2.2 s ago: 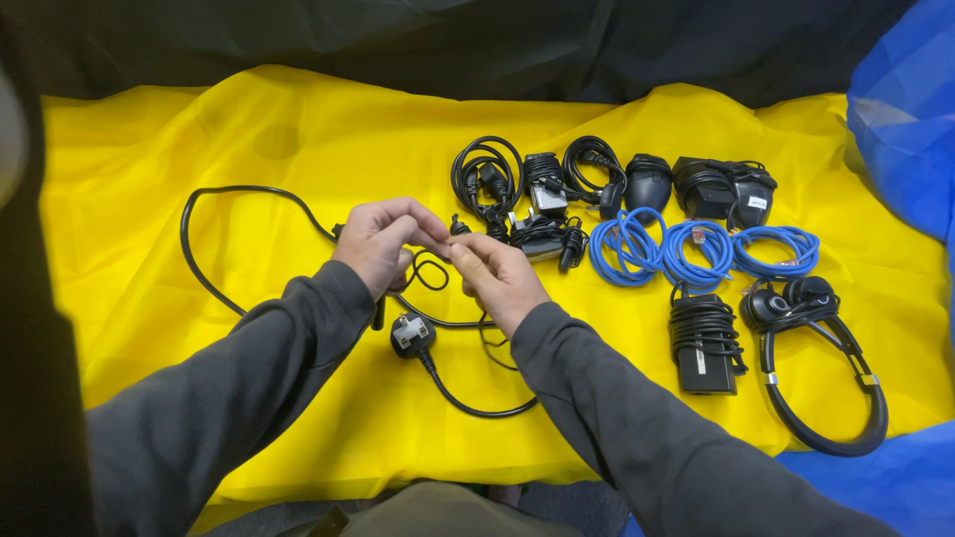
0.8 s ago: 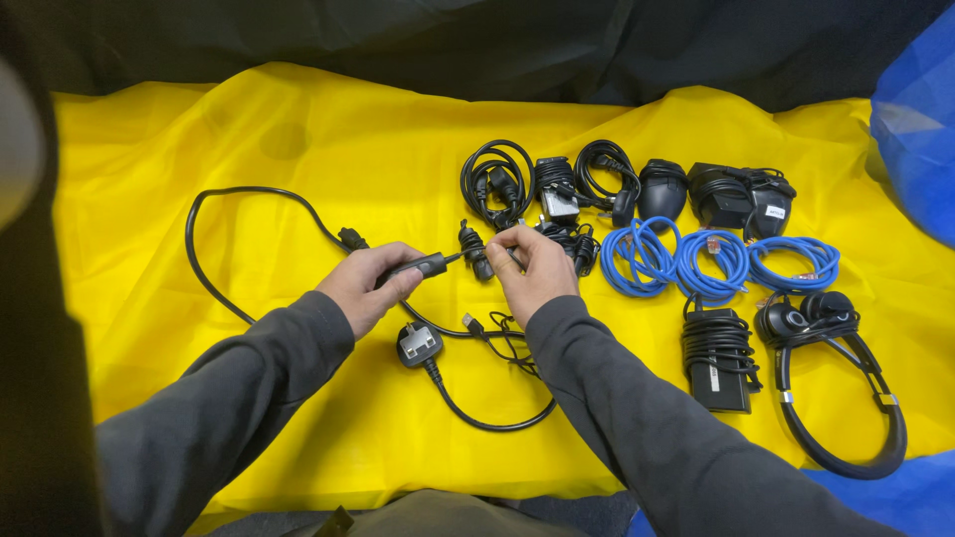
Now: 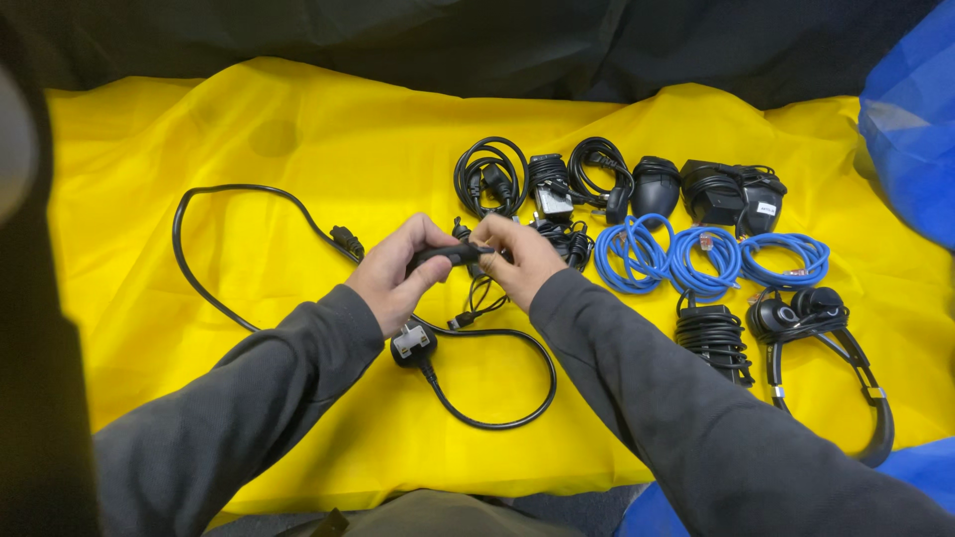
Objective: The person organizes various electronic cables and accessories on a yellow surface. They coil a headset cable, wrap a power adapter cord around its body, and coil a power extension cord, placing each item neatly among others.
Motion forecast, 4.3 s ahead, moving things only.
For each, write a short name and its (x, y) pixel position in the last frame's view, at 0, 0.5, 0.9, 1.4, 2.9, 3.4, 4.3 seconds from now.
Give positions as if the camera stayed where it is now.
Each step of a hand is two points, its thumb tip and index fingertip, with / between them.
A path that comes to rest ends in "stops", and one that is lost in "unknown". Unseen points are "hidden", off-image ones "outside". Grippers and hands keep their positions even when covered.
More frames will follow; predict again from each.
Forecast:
small black USB device with thin cable: (448, 255) (415, 245) (456, 280) (381, 205) (420, 250) (438, 281) (350, 201)
left hand: (447, 262)/(451, 248) (411, 250)/(416, 237) (449, 288)/(466, 269) (378, 204)/(386, 201) (417, 247)/(411, 238) (432, 283)/(434, 266) (346, 204)/(351, 192)
right hand: (466, 250)/(470, 250) (464, 275)/(443, 259) (508, 196)/(501, 198) (430, 289)/(438, 286) (438, 309)/(442, 302) (463, 263)/(461, 255) (423, 334)/(429, 327)

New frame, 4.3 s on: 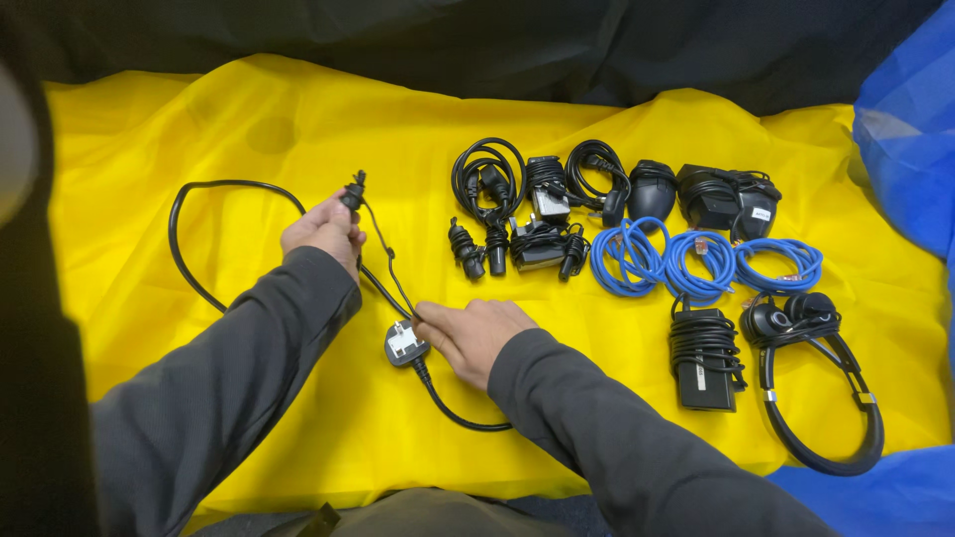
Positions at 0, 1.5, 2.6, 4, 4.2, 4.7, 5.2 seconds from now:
small black USB device with thin cable: (351, 198) (449, 279) (472, 254) (344, 189) (317, 187) (427, 222) (444, 225)
left hand: (347, 201)/(353, 190) (442, 280)/(425, 259) (456, 255)/(442, 221) (340, 202)/(304, 200) (322, 200)/(280, 198) (425, 221)/(396, 210) (443, 229)/(415, 214)
right hand: (423, 333)/(429, 326) (455, 248)/(468, 245) (489, 222)/(495, 219) (472, 275)/(473, 284) (506, 289)/(504, 295) (480, 304)/(469, 273) (452, 281)/(450, 278)

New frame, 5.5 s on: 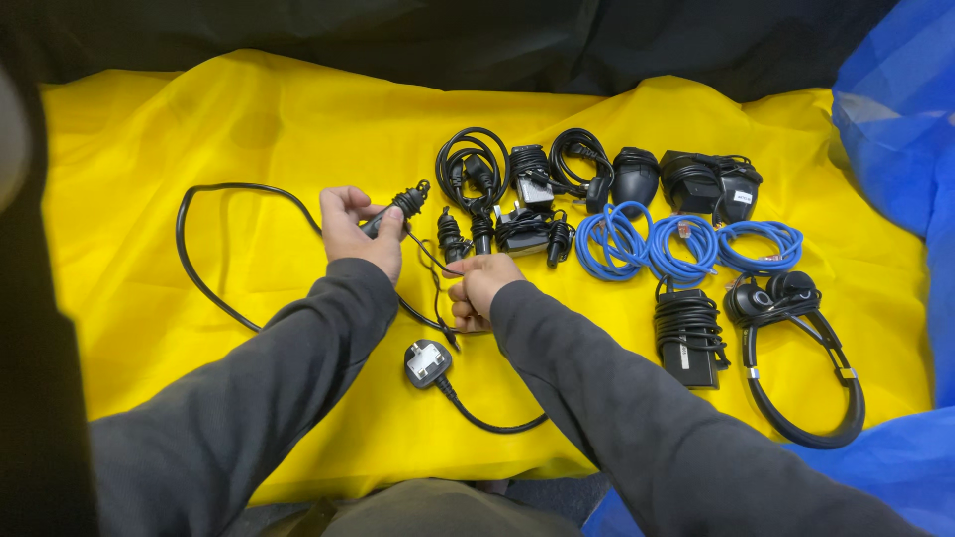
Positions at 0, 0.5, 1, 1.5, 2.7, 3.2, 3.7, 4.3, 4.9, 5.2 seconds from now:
small black USB device with thin cable: (400, 209) (448, 267) (462, 228) (416, 259) (382, 212) (469, 277) (427, 261) (461, 241) (417, 262) (482, 277)
left hand: (397, 208)/(363, 195) (435, 271)/(443, 249) (441, 241)/(409, 204) (406, 274)/(407, 242) (384, 222)/(366, 210) (451, 277)/(454, 258) (414, 268)/(407, 253) (427, 246)/(395, 219) (414, 263)/(390, 229) (451, 272)/(436, 238)
right hand: (461, 286)/(445, 271) (478, 226)/(470, 242) (474, 270)/(467, 268) (408, 299)/(433, 315) (431, 241)/(416, 265) (468, 205)/(463, 209) (433, 333)/(434, 322) (454, 262)/(447, 274) (431, 257)/(437, 272) (472, 190)/(476, 198)

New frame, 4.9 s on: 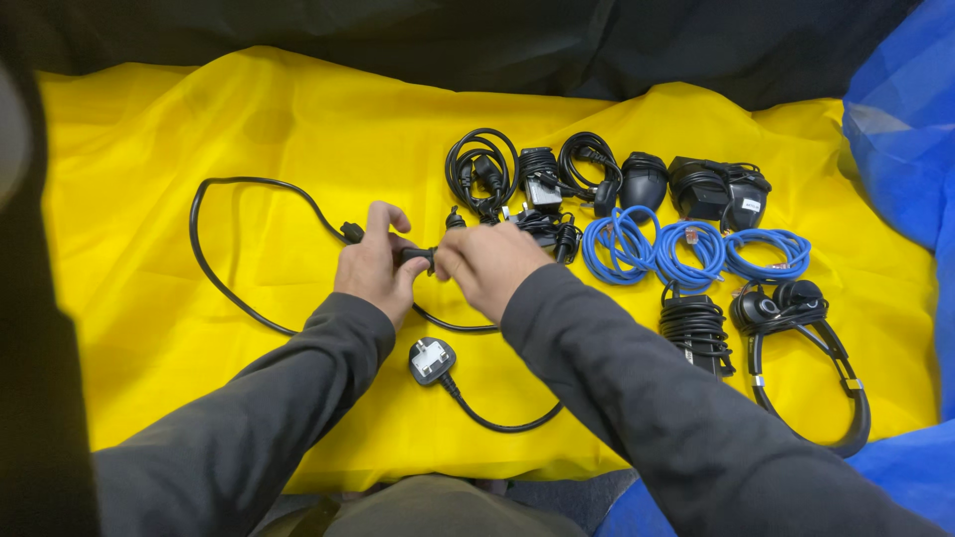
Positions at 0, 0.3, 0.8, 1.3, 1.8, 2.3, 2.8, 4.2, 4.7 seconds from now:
small black USB device with thin cable: (425, 260) (487, 277) (441, 263) (484, 235) (451, 260) (447, 281) (453, 282) (508, 250) (558, 287)
left hand: (422, 260)/(399, 226) (458, 270)/(445, 236) (421, 262)/(403, 230) (453, 248)/(423, 212) (447, 264)/(431, 258) (439, 277)/(434, 274) (437, 279)/(437, 275) (500, 282)/(465, 258) (550, 320)/(519, 289)
right hand: (440, 255)/(445, 270) (481, 189)/(485, 197) (445, 310)/(453, 298) (478, 264)/(474, 257) (453, 255)/(456, 236) (457, 285)/(453, 275) (462, 297)/(470, 260) (511, 265)/(522, 264) (561, 281)/(556, 283)

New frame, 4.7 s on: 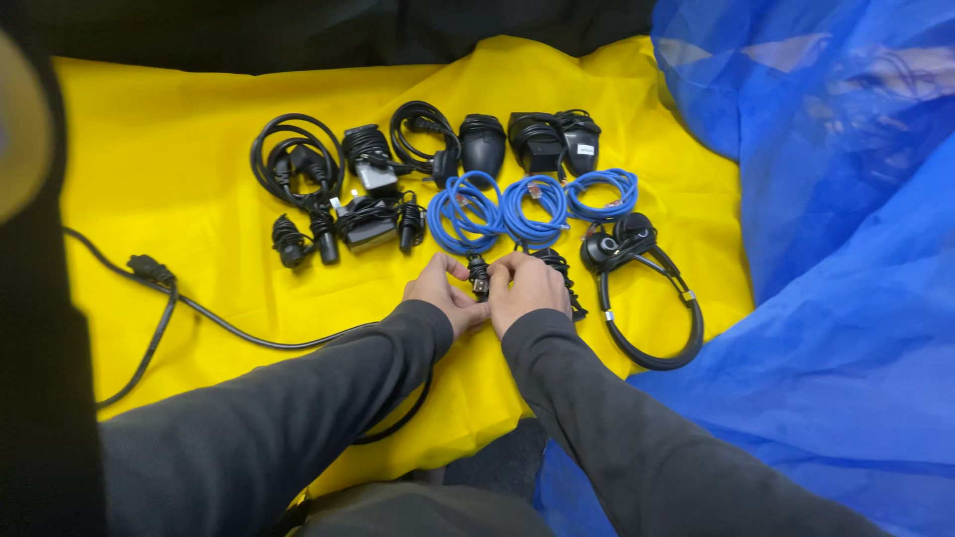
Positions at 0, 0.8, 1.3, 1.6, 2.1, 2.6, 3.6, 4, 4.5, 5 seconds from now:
small black USB device with thin cable: (479, 279) (552, 329) stops
black power cord with three-pin plug: (209, 316) (292, 307) (316, 276) (293, 249) (327, 271) (353, 260) (392, 308) (410, 303) (372, 310) (369, 321)
left hand: (493, 310)/(461, 280) (284, 268)/(209, 244) (286, 255)/(300, 266) (184, 192)/(231, 222) (299, 302)/(290, 335) (260, 296)/(242, 303) (248, 179)/(293, 210) (380, 217)/(382, 265) (389, 224)/(371, 272) (346, 236)/(356, 245)
right hand: (497, 269)/(494, 271) (385, 303)/(385, 295) (319, 299)/(307, 225) (284, 322)/(266, 288) (324, 289)/(315, 273) (263, 239)/(313, 214) (394, 315)/(429, 305) (407, 283)/(432, 289) (396, 247)/(396, 258) (384, 260)/(379, 242)

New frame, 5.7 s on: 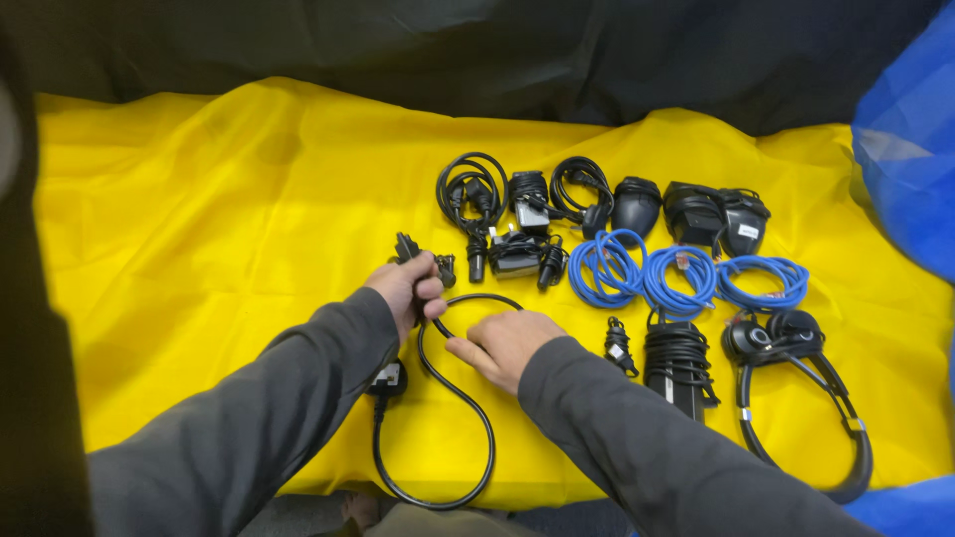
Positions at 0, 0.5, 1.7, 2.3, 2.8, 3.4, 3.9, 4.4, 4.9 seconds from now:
black power cord with three-pin plug: (439, 328) (430, 319) (416, 299) (404, 283) (398, 292) (421, 292) (411, 275) (378, 278) (393, 256)
left hand: (428, 252)/(432, 272) (394, 224)/(405, 245) (412, 241)/(417, 267) (398, 202)/(407, 212) (353, 163)/(370, 183) (400, 222)/(385, 244) (407, 206)/(428, 250) (359, 209)/(370, 223) (363, 161)/(363, 199)
right hand: (451, 349)/(481, 357) (453, 334)/(465, 330) (432, 250)/(412, 244) (422, 295)/(415, 232) (407, 344)/(407, 362) (456, 268)/(461, 278) (440, 234)/(452, 218) (410, 339)/(413, 321) (460, 309)/(467, 315)

